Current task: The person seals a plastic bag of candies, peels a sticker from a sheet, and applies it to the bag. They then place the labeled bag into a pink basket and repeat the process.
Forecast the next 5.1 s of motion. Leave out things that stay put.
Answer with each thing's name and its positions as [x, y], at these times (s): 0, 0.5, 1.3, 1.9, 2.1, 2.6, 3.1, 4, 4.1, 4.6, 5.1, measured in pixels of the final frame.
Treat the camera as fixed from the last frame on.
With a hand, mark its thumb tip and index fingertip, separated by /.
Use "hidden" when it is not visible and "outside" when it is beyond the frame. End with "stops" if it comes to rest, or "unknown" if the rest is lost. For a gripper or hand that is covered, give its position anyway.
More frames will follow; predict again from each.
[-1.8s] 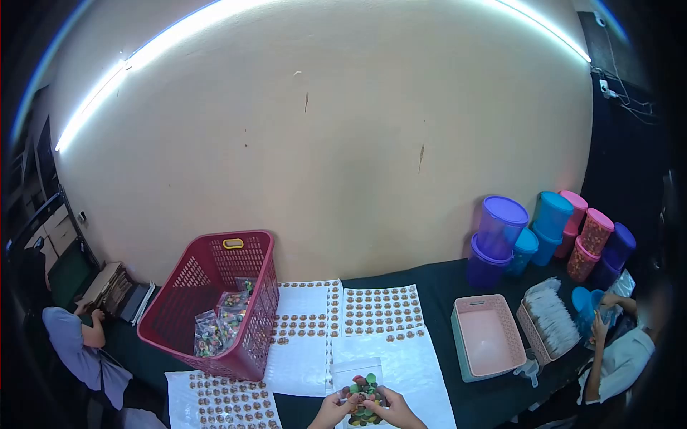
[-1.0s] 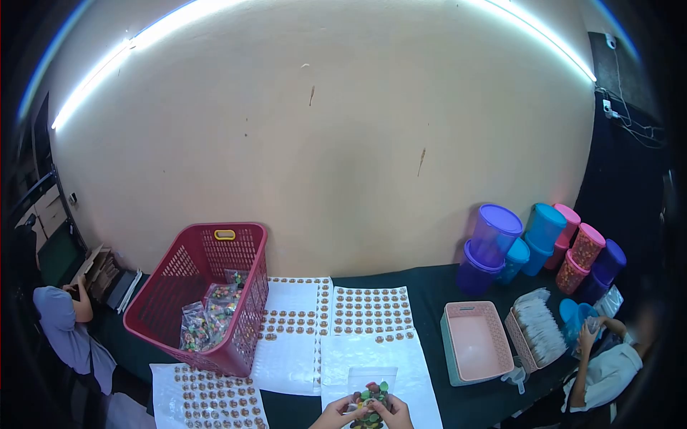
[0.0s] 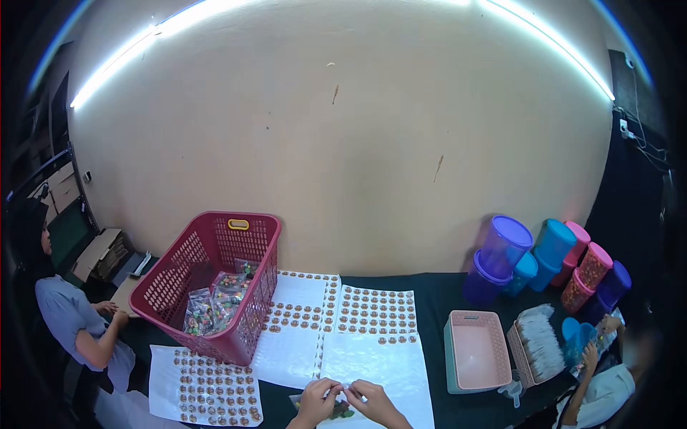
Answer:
clear bag of colorful candies: [335, 403] [319, 386] [353, 388] [355, 397] [340, 408] [329, 398] [311, 399] [352, 384] [353, 386] [343, 401] [354, 390]
left hand: [341, 388]/[339, 389] [311, 366]/[310, 371] [341, 396]/[334, 382] [350, 399]/[352, 393] [342, 394]/[344, 396] [325, 383]/[327, 387] [298, 377]/[298, 386] [355, 406]/[354, 383] [351, 403]/[357, 385] [337, 399]/[344, 391] [330, 404]/[324, 389]
right hand: [347, 395]/[353, 395] [333, 403]/[341, 400] [369, 397]/[369, 403] [359, 391]/[368, 384] [346, 397]/[355, 395] [337, 403]/[347, 402] [324, 416]/[334, 413] [356, 398]/[349, 397] [356, 401]/[349, 397] [357, 396]/[360, 392] [393, 382]/[396, 380]

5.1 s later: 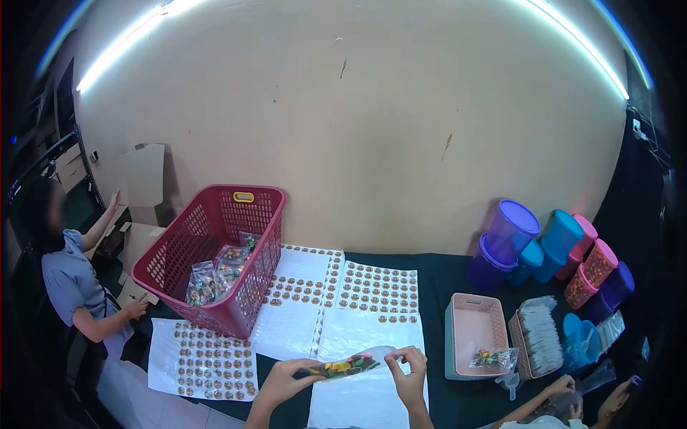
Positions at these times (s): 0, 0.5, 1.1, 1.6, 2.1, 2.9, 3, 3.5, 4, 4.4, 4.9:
clear bag of colorful candies: [348, 366] [212, 282] hidden hidden hidden hidden hidden hidden hidden hidden hidden
clear bag of colorful candies: [492, 358] [492, 358] [492, 358] [489, 357] [485, 343] [351, 373] [345, 369] [326, 352] [329, 355] [324, 352] [348, 346]
round brown sticker: [383, 319] [383, 319] [383, 319] [383, 319] [383, 319] [383, 319] [383, 319] [383, 319] [385, 321] [364, 333] [349, 349]
left hand: [322, 379]/[317, 363] [215, 308]/[215, 298] [334, 407]/[320, 384] unknown
right hand: [387, 360]/[391, 358] [408, 381]/[407, 379] [463, 355]/[463, 354] [487, 356]/[493, 356] [486, 349]/[485, 348] [363, 384]/[364, 380] [359, 381]/[359, 379] [382, 323]/[388, 318] [385, 321]/[387, 320] [372, 337]/[371, 335] [358, 352]/[364, 347]

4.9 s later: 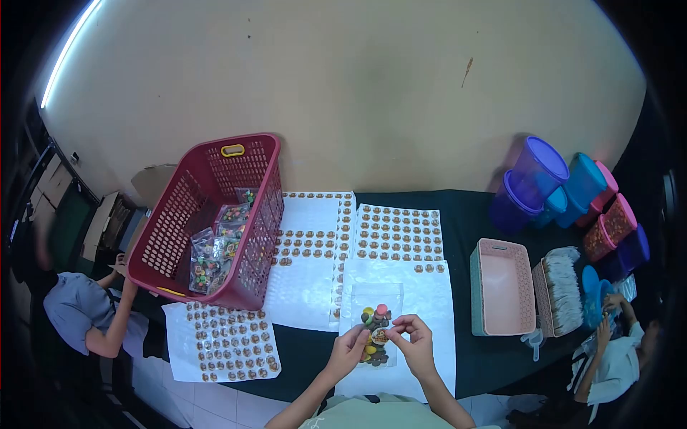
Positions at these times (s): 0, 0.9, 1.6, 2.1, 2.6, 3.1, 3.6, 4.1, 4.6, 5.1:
clear bag of colorful candies: [376, 327] [375, 341] [377, 349] [381, 365] [361, 364] [368, 355] [346, 354] [350, 360] [346, 335] [336, 344]
round brown sticker: [379, 336] [377, 346] [377, 355] [379, 370] [361, 366] [369, 357] [345, 359] [352, 363] [348, 337] [339, 347]
left hand: [367, 332]/[371, 329] [373, 348]/[371, 336] [368, 349]/[373, 345] [380, 376]/[377, 363] [354, 355]/[358, 362] [362, 348]/[365, 343] [340, 349]/[348, 348] [352, 359]/[348, 352] [341, 338]/[340, 329] [342, 341]/[343, 337]
right hand: [388, 333]/[394, 325] [380, 344]/[389, 335] [377, 349]/[381, 338] [382, 359]/[383, 351] [369, 364]/[367, 352] [371, 353]/[375, 341] [353, 355]/[355, 346] [361, 346]/[360, 348] [355, 331]/[356, 326] [348, 343]/[351, 334]

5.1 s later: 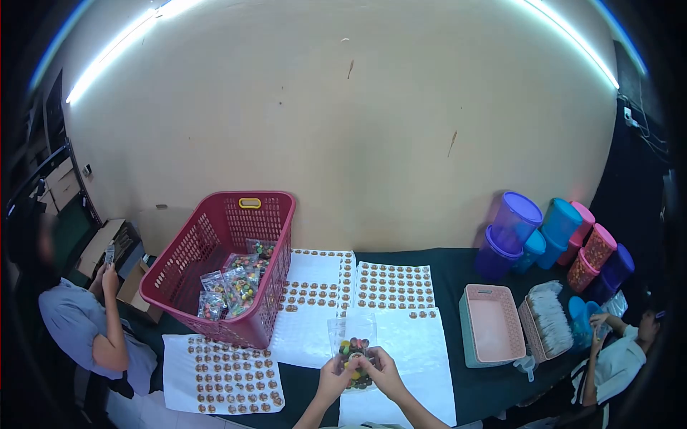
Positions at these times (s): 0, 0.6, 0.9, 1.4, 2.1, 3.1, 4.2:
clear bag of colorful candies: [354, 355] [349, 357] [352, 359] [351, 366] [342, 375] [331, 367] [351, 361]
left hand: [355, 359]/[355, 359] [348, 361]/[349, 361] [348, 361]/[346, 355] [347, 363]/[346, 359] [340, 361]/[340, 362] [321, 346]/[323, 353] [344, 364]/[346, 356]
right hand: [362, 360]/[362, 355] [360, 367]/[357, 357] [359, 367]/[359, 359] [360, 362]/[369, 342] [346, 370]/[354, 370] [346, 377]/[352, 377] [353, 366]/[360, 351]

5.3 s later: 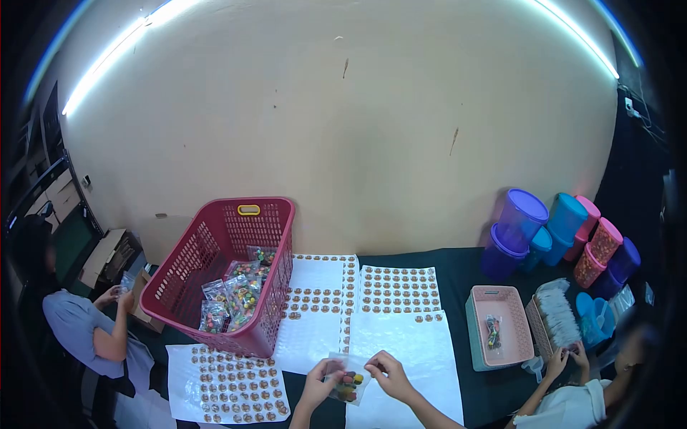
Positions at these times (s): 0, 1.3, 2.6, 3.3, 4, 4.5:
clear bag of colorful candies: [348, 380] [241, 303] hidden hidden hidden hidden
clear bag of colorful candies: [493, 334] [493, 334] [472, 296] [333, 376] stops
left hand: [340, 370]/[341, 367] [232, 335]/[235, 325] [311, 364]/[310, 356] [341, 383]/[317, 362] [338, 381]/[319, 364] [334, 379]/[318, 368]
right hand: [368, 368]/[368, 367] [497, 346]/[514, 339] [462, 309]/[480, 296] [372, 335]/[375, 317] [415, 326]/[418, 319] [419, 322]/[419, 320]

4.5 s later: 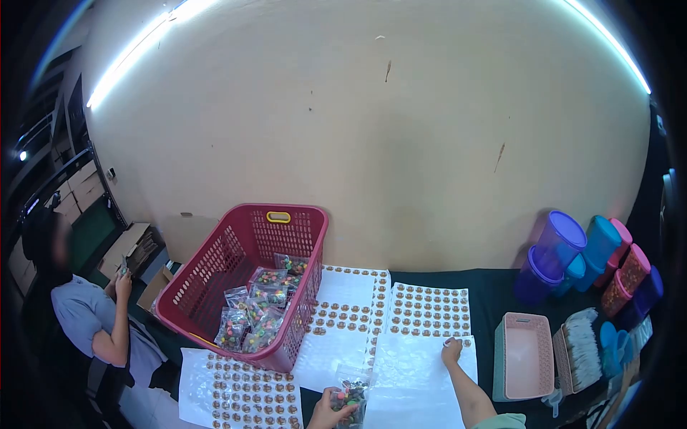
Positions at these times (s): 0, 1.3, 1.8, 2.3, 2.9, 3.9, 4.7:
clear bag of colorful candies: [350, 400] [380, 394] stops
round brown sticker: [448, 343] [384, 400] [387, 404] [389, 408] stops
left hand: [354, 406]/[340, 393] [373, 396]/[369, 386] [376, 396]/[372, 385] [379, 397]/[375, 385] [380, 399]/[372, 386] [379, 402]/[378, 387] [385, 412]/[380, 390]
right hand: [447, 346]/[447, 344] [389, 395]/[391, 389] [392, 398]/[396, 392] [393, 401]/[400, 393] [397, 396]/[406, 386] [390, 405]/[392, 391] [398, 400]/[395, 394]

